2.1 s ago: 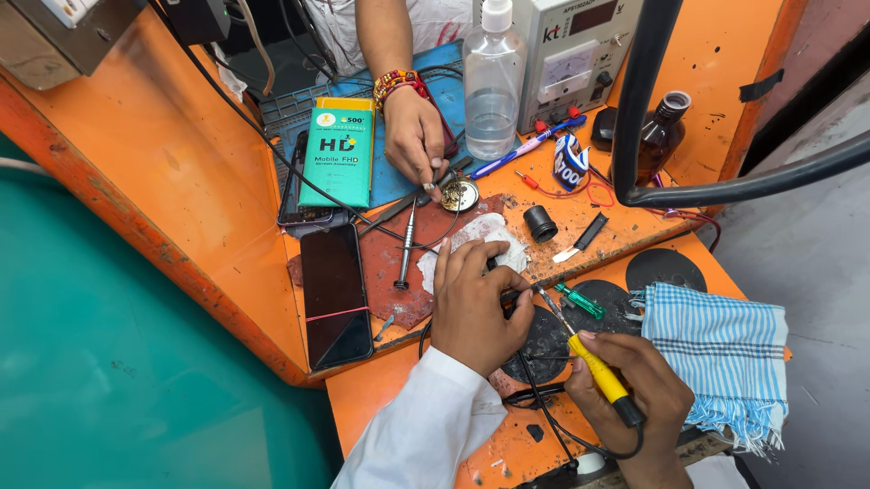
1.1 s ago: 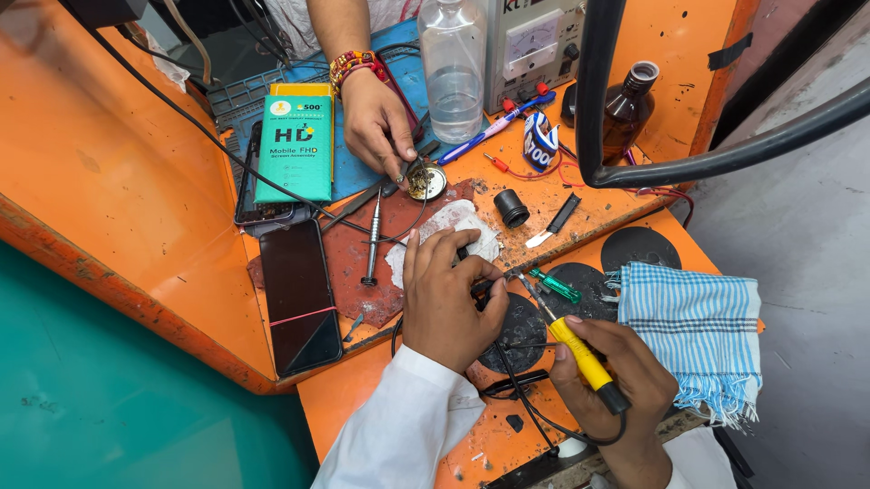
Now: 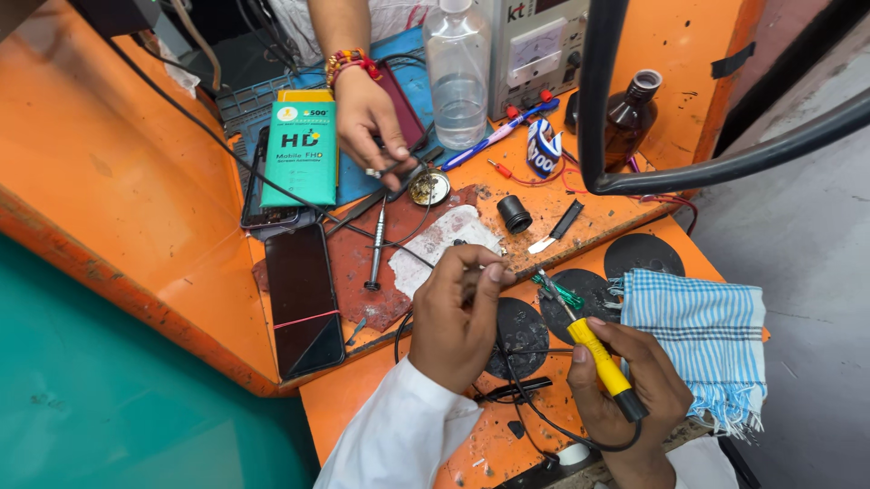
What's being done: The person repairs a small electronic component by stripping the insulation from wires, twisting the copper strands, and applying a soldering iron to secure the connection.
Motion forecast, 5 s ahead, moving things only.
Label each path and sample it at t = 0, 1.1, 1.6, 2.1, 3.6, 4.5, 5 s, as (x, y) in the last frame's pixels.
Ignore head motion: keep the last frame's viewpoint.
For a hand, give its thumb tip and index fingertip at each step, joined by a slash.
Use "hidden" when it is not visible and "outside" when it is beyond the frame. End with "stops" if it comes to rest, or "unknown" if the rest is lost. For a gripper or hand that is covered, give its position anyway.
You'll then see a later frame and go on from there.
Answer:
yellow-handled soldering iron: (595, 349) (585, 356) (576, 359) stops
black earphone cable: (484, 276) (500, 290) stops
left hand: (498, 266)/(496, 263) (509, 288)/(501, 291) (510, 288)/(501, 290) (508, 284)/(501, 286) (499, 291)/(501, 281) stops
right hand: (579, 345)/(597, 322) (566, 349)/(582, 324) (558, 355)/(571, 326) stops

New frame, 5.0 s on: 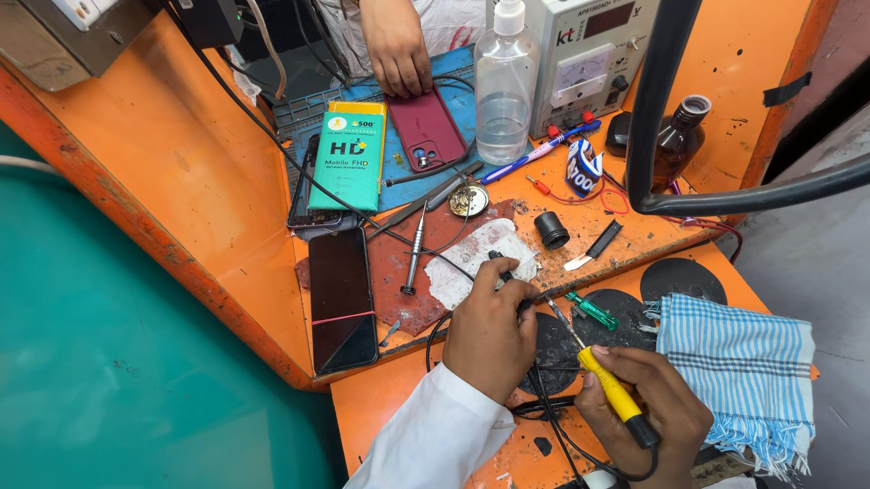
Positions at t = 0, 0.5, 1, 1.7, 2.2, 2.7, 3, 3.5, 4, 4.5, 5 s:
yellow-handled soldering iron: (605, 378) (603, 382) (607, 380) (608, 386) (663, 386) (698, 386) (690, 397) (767, 423) (741, 426) (808, 413) (810, 418)
black earphone cable: (529, 303) (527, 305) (525, 304) (527, 308) (518, 302) (535, 318) (537, 332) (536, 385) (526, 378) (511, 377) (522, 357)
left hand: (528, 310)/(532, 294) (533, 309)/(530, 297) (530, 307)/(526, 297) (534, 310)/(530, 301) (538, 300)/(538, 287) (557, 324)/(548, 307) (555, 337)/(550, 322) (544, 398)/(543, 385) (522, 384)/(515, 374) (515, 392)/(516, 367) (524, 363)/(522, 352)
right hand: (586, 376)/(599, 348) (585, 378)/(599, 353) (590, 374)/(605, 348) (592, 379)/(605, 353) (653, 385)/(658, 353) (681, 390)/(687, 354) (678, 411)/(677, 368) (737, 441)/(754, 407) (709, 478)/(723, 426) (755, 411)/(780, 402) (755, 408)/(787, 410)

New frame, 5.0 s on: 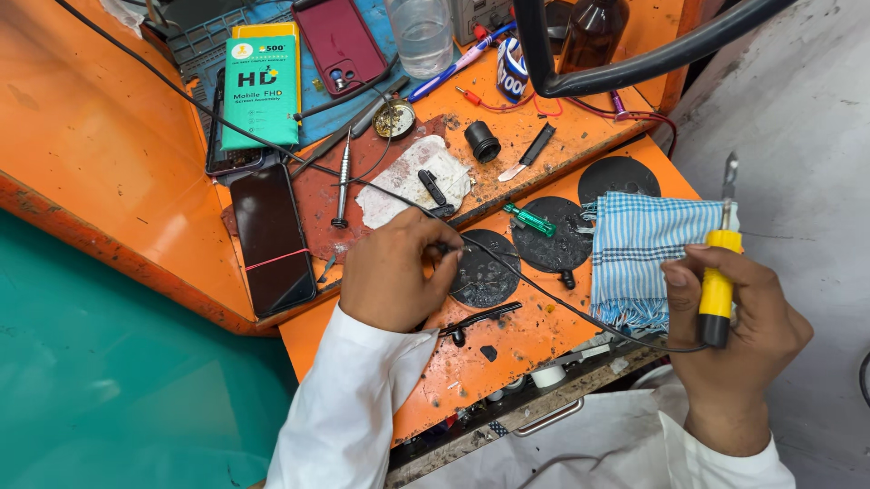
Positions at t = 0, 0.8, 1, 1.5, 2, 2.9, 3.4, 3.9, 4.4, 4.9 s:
yellow-handled soldering iron: (720, 264) (645, 273) (611, 263) (567, 286) (563, 286) (564, 287) (562, 288) (574, 290) (562, 291) (559, 291)
black earphone cable: (454, 253) (455, 274) (457, 272) (450, 273) stops
left hand: (457, 257)/(454, 248) (458, 287)/(464, 280) (465, 289)/(465, 270) (457, 285)/(457, 277) (458, 287)/(457, 277) stops
right hand: (672, 263)/(702, 260) (696, 263)/(638, 270) (623, 269)/(600, 252) (562, 287)/(554, 274) (554, 285)/(551, 274) (555, 285)/(551, 276) (555, 286)/(552, 276) (569, 281)/(564, 278) (554, 288)/(551, 277) (550, 290)/(549, 277)

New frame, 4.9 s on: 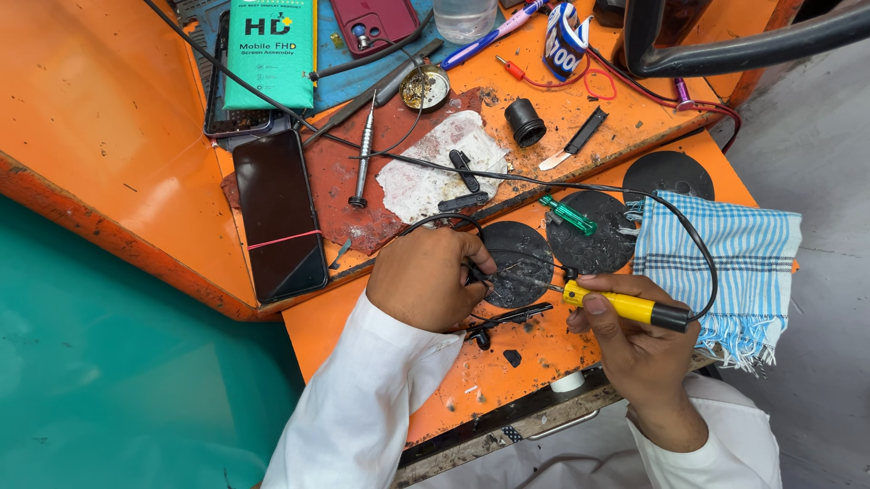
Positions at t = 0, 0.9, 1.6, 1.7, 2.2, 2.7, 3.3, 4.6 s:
yellow-handled soldering iron: (598, 300) (608, 297) hidden hidden hidden hidden hidden (691, 203)
black earphone cable: (476, 272) (474, 272) (548, 323) (552, 323) (520, 276) (390, 188) (406, 211) (469, 264)
left hand: (480, 292)/(486, 271) (482, 290)/(485, 279) (559, 361)/(569, 316) (557, 360)/(569, 320) (524, 312)/(531, 308) (395, 213)/(396, 196) (404, 233)/(408, 221) (477, 287)/(489, 274)

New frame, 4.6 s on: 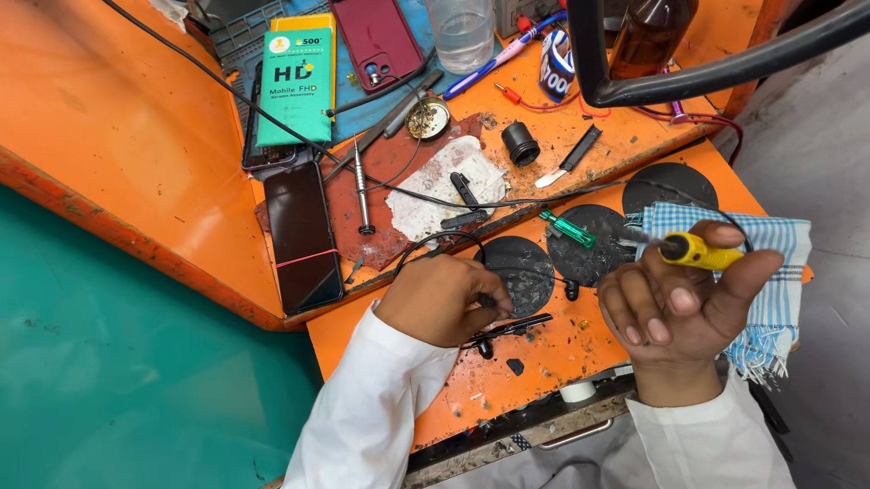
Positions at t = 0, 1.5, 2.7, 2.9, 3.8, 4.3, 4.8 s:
yellow-handled soldering iron: (691, 250) (576, 252) (489, 215) (543, 219) (603, 246) (603, 249) (681, 303)
black earphone cable: (485, 299) (481, 290) (482, 277) (483, 284) (496, 256) (494, 255) (593, 301)
left hand: (493, 320)/(503, 309) (494, 307)/(482, 263) (488, 319)/(499, 298) (488, 309)/(492, 271) (506, 268)/(504, 249) (506, 265)/(503, 247) (587, 314)/(584, 296)
right hand: (775, 265)/(725, 255) (530, 285)/(562, 241) (492, 251)/(464, 212) (537, 243)/(521, 214) (548, 267)/(582, 240) (554, 267)/(583, 244) (632, 307)/(659, 284)

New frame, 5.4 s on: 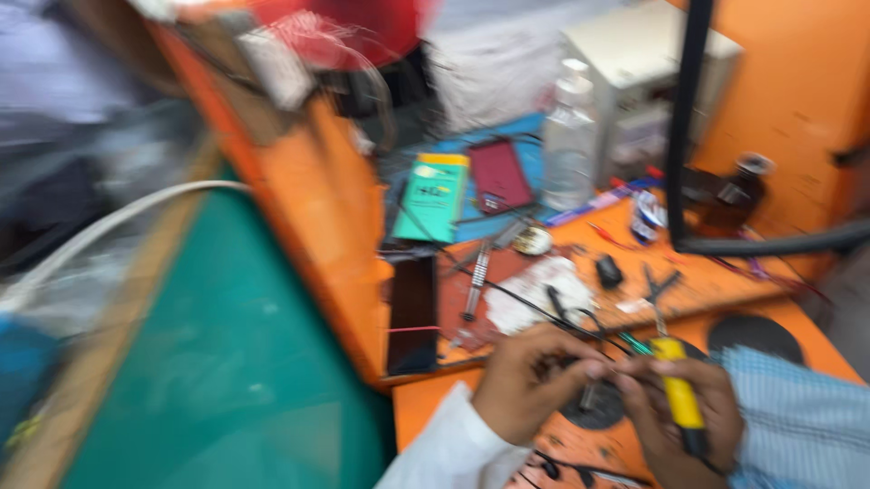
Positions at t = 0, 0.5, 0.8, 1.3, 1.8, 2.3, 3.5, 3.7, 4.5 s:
yellow-handled soldering iron: (674, 372) (647, 357) (644, 358) (637, 366) (628, 371) (634, 366) (633, 364) (634, 363) (634, 373)
black earphone cable: (595, 360) (575, 360) (573, 358) (567, 369) (561, 379) (556, 371) (559, 365) (558, 364) (549, 363)
left hand: (599, 373)/(598, 363) (578, 369)/(574, 353) (575, 368)/(573, 356) (578, 380)/(578, 334) (577, 391)/(578, 375) (570, 380)/(564, 371) (574, 370)/(570, 371) (573, 368)/(568, 371) (563, 367)/(557, 371)
right hand: (632, 384)/(667, 362) (602, 371)/(637, 350) (599, 369)/(633, 349) (595, 382)/(622, 366) (587, 387)/(616, 375) (590, 380)/(622, 368) (592, 375)/(622, 362) (591, 373)/(623, 362) (582, 372)/(622, 369)

